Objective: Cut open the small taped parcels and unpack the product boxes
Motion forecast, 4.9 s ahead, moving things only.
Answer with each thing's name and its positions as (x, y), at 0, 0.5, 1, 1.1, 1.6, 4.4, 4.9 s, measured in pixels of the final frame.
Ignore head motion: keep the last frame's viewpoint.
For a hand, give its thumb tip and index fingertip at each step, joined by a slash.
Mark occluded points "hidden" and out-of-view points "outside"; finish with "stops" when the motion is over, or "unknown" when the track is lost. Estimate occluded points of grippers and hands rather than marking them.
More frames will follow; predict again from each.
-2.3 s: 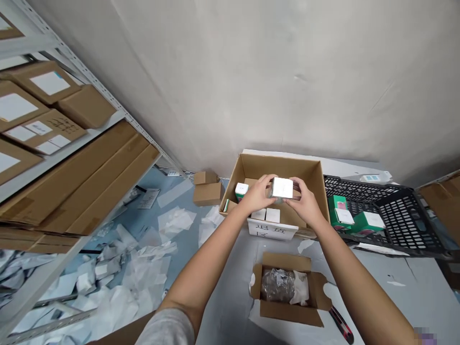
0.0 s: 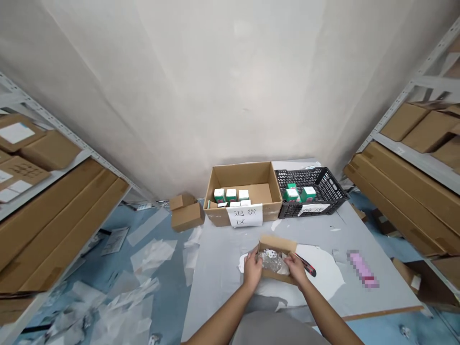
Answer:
open small carton with plastic padding: (275, 260) (323, 244) (383, 223) (383, 223) hidden hidden hidden

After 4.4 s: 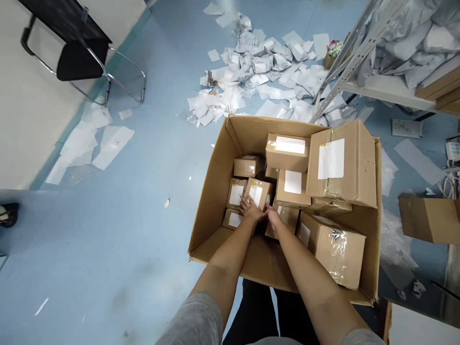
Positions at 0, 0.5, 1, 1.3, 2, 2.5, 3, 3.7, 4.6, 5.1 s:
small taped parcel with white label: (257, 195) (255, 190) (254, 184) (240, 195) (255, 203) outside outside outside outside outside
longer taped parcel with white label: (293, 187) (291, 187) (285, 194) (280, 199) (358, 254) outside outside outside outside outside
left hand: (266, 212)/(248, 195) (262, 203)/(243, 189) (264, 201)/(244, 183) (251, 210)/(230, 193) (264, 235)/(231, 197) (427, 338)/(451, 268) outside outside outside outside
right hand: (264, 208)/(264, 201) (290, 192)/(292, 192) unknown

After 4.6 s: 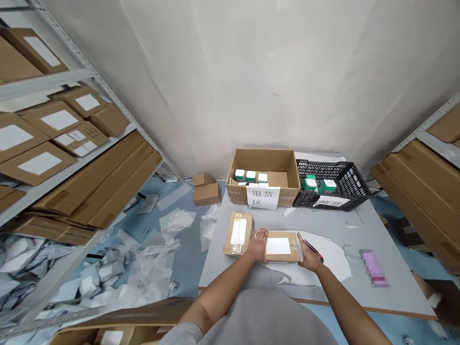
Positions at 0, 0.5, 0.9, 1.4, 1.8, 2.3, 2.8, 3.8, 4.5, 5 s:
red and black utility knife: (313, 250) (306, 245) (309, 243) (295, 240) (287, 238) (273, 245) (271, 246) (283, 243) (295, 245) (306, 246)
left hand: (267, 263)/(269, 229) (266, 262)/(270, 235) (268, 261)/(276, 243) (266, 253)/(257, 235) (264, 255)/(263, 243) (262, 257)/(266, 251) (262, 257)/(265, 252) (261, 257)/(265, 254) (276, 257)/(273, 232) (275, 258)/(272, 232)
right hand: (302, 260)/(298, 234) (310, 253)/(309, 247) (311, 250)/(310, 248) (293, 236)/(288, 237) (282, 241)/(283, 237) (273, 246)/(268, 242) (271, 246)/(267, 243) (287, 246)/(280, 244) (297, 246)/(291, 245) (310, 250)/(304, 246)

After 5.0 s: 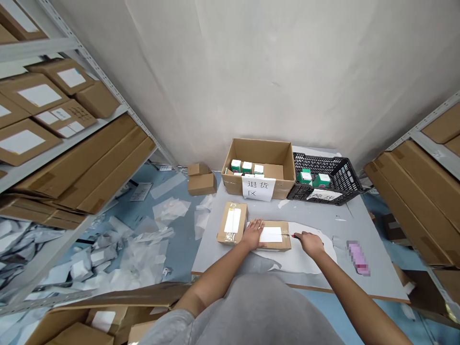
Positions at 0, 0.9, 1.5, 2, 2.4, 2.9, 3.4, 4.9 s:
red and black utility knife: (297, 237) (297, 239) (295, 237) (293, 235) (297, 237) (290, 236) (296, 250) (296, 257)
left hand: (266, 247)/(265, 223) (265, 250)/(264, 223) (267, 244)/(257, 226) (272, 253)/(262, 223) (266, 258)/(270, 225) (281, 240)/(281, 224) stops

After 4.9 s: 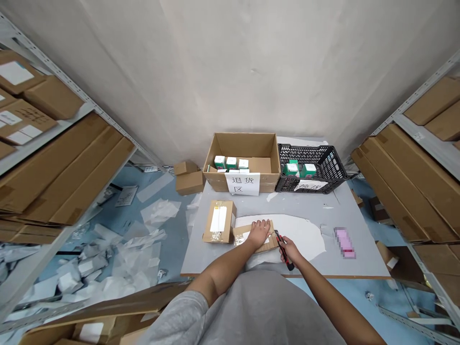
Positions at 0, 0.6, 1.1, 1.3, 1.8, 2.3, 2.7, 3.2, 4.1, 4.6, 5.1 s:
red and black utility knife: (284, 250) (282, 249) (279, 247) (279, 252) (281, 249) (278, 250) (279, 249) (277, 248) (278, 253) (273, 253) (273, 250)

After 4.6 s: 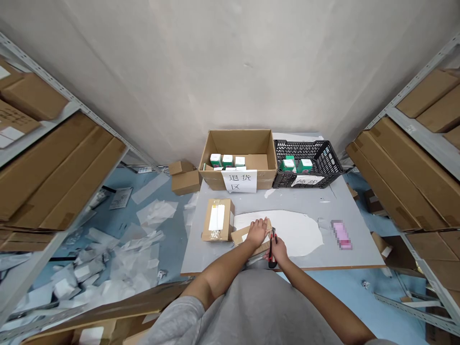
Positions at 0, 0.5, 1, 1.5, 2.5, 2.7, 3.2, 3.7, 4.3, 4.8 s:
red and black utility knife: (272, 248) (272, 245) (272, 246) (272, 246) (285, 244) (285, 246) (283, 246) (283, 248) (284, 250) (280, 229)
left hand: (269, 229)/(267, 217) (270, 230)/(268, 218) (270, 230)/(268, 218) (270, 229)/(267, 218) (271, 230)/(273, 218) (271, 232)/(273, 220) (273, 240)/(273, 218) (264, 251)/(269, 220) (263, 250)/(268, 220) (268, 245)/(267, 226)
right hand: (271, 235)/(269, 238) (273, 233)/(268, 236) (271, 235)/(268, 236) (271, 234)/(268, 237) (277, 231)/(280, 237) (278, 234)/(280, 240) (277, 233)/(277, 237) (276, 236)/(279, 241) (277, 241)/(280, 246) (269, 226)/(277, 227)

